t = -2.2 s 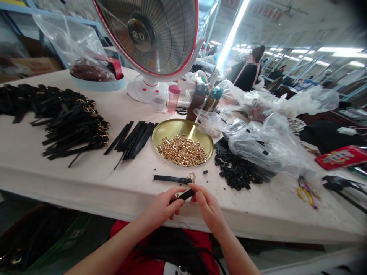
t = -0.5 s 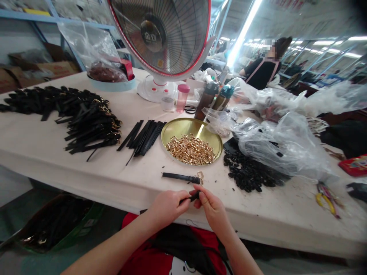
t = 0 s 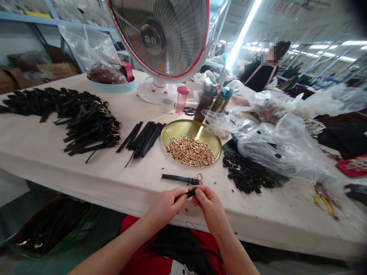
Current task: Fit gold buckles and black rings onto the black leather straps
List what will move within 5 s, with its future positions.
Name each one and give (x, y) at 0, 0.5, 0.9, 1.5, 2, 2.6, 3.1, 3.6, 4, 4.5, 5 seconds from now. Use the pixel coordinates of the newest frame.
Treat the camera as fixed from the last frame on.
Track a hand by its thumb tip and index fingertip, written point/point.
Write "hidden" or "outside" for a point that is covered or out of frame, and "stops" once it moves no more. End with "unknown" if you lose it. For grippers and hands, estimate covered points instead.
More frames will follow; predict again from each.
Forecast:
black leather strap with gold buckle: (187, 195) (185, 198) (188, 198) (188, 202) (187, 208) (189, 207) (188, 208) (188, 214) (191, 210) (195, 215) (195, 201)
left hand: (187, 196)/(187, 204) (186, 200)/(188, 204) (188, 201)/(188, 195) (188, 203)/(186, 195) (190, 210)/(188, 209) (189, 215)/(186, 213) (189, 211)/(189, 212) (188, 217)/(190, 216) (190, 214)/(190, 218) (194, 216)/(191, 225) (196, 203)/(193, 209)
right hand: (197, 191)/(194, 189) (190, 197)/(187, 194) (193, 196)/(192, 198) (197, 197)/(192, 197) (197, 208)/(191, 211) (193, 200)/(198, 200) (194, 200)/(194, 200) (193, 210)/(193, 212) (196, 208)/(196, 211) (201, 208)/(198, 209) (201, 197)/(196, 192)

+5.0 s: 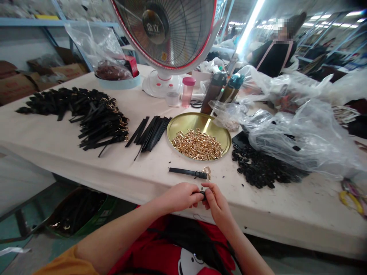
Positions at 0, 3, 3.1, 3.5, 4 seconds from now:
left hand: (203, 195)/(199, 202) (140, 134)/(140, 130) (149, 133)/(148, 130) (152, 135)/(151, 132) (155, 131)/(152, 132)

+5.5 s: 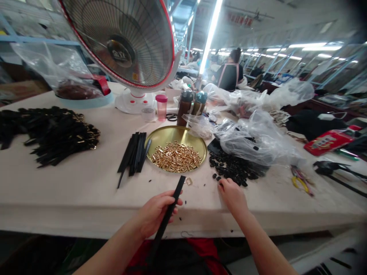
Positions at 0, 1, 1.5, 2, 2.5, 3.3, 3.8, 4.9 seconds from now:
black leather strap: (167, 217) (168, 232) (172, 234) (171, 228) (177, 211) (175, 211) (177, 214) (164, 205)
small black ring: hidden (193, 201) (192, 199) (192, 197) (192, 198) (190, 200) (185, 211) hidden
left hand: (174, 201)/(180, 194) (172, 204)/(178, 203) (178, 214)/(181, 206) (178, 211)/(183, 205) (179, 211)/(180, 216) (178, 212)/(178, 221) (181, 215)/(180, 224) (168, 201)/(170, 204)
right hand: (221, 185)/(220, 184) (194, 202)/(195, 198) (196, 201)/(197, 198) (194, 199)/(195, 196) (193, 200)/(195, 197) (191, 203)/(191, 197) (188, 211)/(188, 207) (187, 184)/(188, 188)

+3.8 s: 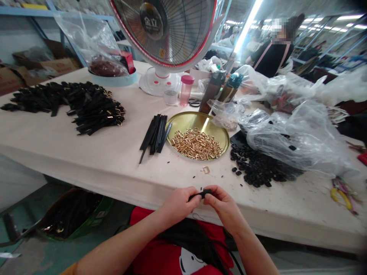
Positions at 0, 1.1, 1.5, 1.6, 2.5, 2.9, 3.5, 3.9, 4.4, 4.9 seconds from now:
black leather strap: (195, 196) (183, 185) (180, 192) (180, 194) (193, 192) (188, 191) (196, 191) (199, 194) (201, 195) (202, 195)
gold buckle: (206, 170) (205, 169) (196, 184) (196, 186) (203, 184) (202, 186) (197, 194) (196, 193) (198, 194) (199, 195)
left hand: (200, 197)/(197, 205) (188, 182)/(189, 185) (195, 181)/(193, 187) (194, 183)/(192, 187) (195, 194)/(196, 201) (193, 193)/(195, 197) (198, 194)/(195, 199) (199, 196)/(197, 202) (201, 200)/(199, 203) (201, 199)/(198, 203)
right hand: (206, 195)/(206, 191) (206, 170)/(207, 174) (196, 187)/(196, 192) (195, 188)/(196, 190) (206, 184)/(204, 178) (204, 188)/(202, 182) (202, 189)/(201, 198) (203, 194)/(204, 200) stops

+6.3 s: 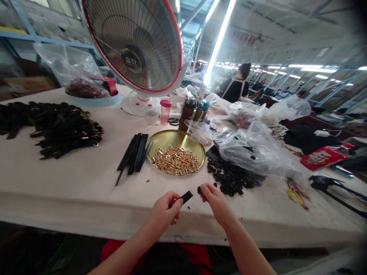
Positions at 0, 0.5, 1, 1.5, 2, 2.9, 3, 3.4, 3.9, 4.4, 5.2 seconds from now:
black leather strap: (179, 201) (180, 208) (178, 210) (175, 210) (173, 216) (177, 221) (178, 223) (178, 230) (179, 232) (176, 223) (175, 223)
gold buckle: hidden hidden (177, 211) hidden hidden (190, 218) (191, 219) (193, 230) (195, 228) (194, 220) (193, 220)
small black ring: (200, 190) (190, 204) (182, 208) hidden hidden hidden hidden hidden hidden hidden hidden
left hand: (183, 201)/(181, 204) (180, 210)/(180, 216) (178, 212)/(181, 204) (176, 209)/(175, 205) (176, 220)/(173, 220) (175, 225)/(180, 218) (176, 227)/(180, 219) (176, 234)/(181, 224) (176, 234)/(184, 223) (176, 230)/(178, 232) (175, 228)/(171, 234)
right hand: (202, 185)/(201, 192) (193, 197)/(190, 203) (185, 202)/(184, 206) (183, 205)/(176, 208) (185, 213)/(182, 215) (180, 218)/(181, 218) (181, 220)/(182, 221) (182, 228)/(182, 231) (184, 227)/(184, 230) (185, 218)/(186, 221) (184, 216)/(185, 221)

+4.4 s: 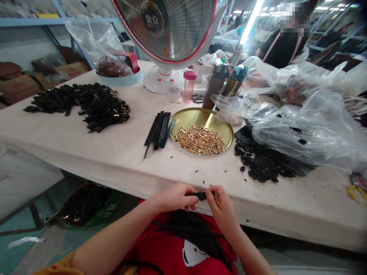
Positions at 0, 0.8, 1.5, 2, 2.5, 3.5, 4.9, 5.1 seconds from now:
black leather strap: (197, 196) (196, 195) (200, 203) (202, 201) (198, 198) (205, 185) (202, 171) (207, 171)
gold buckle: (217, 196) (215, 196) (218, 206) (219, 201) (216, 201) hidden (223, 175) (223, 174)
left hand: (198, 201)/(200, 203) (197, 199)/(193, 204) (200, 202)/(196, 211) (203, 199)/(198, 207) (200, 206)/(198, 210) (208, 188)/(205, 193) (166, 136)/(170, 136) (181, 172)/(191, 170)
right hand: (206, 193)/(207, 195) (205, 191)/(206, 195) (207, 199)/(208, 203) (209, 196)/(210, 201) (207, 195)/(205, 197) (215, 183)/(210, 181) (225, 173)/(225, 170) (235, 169)/(231, 163)

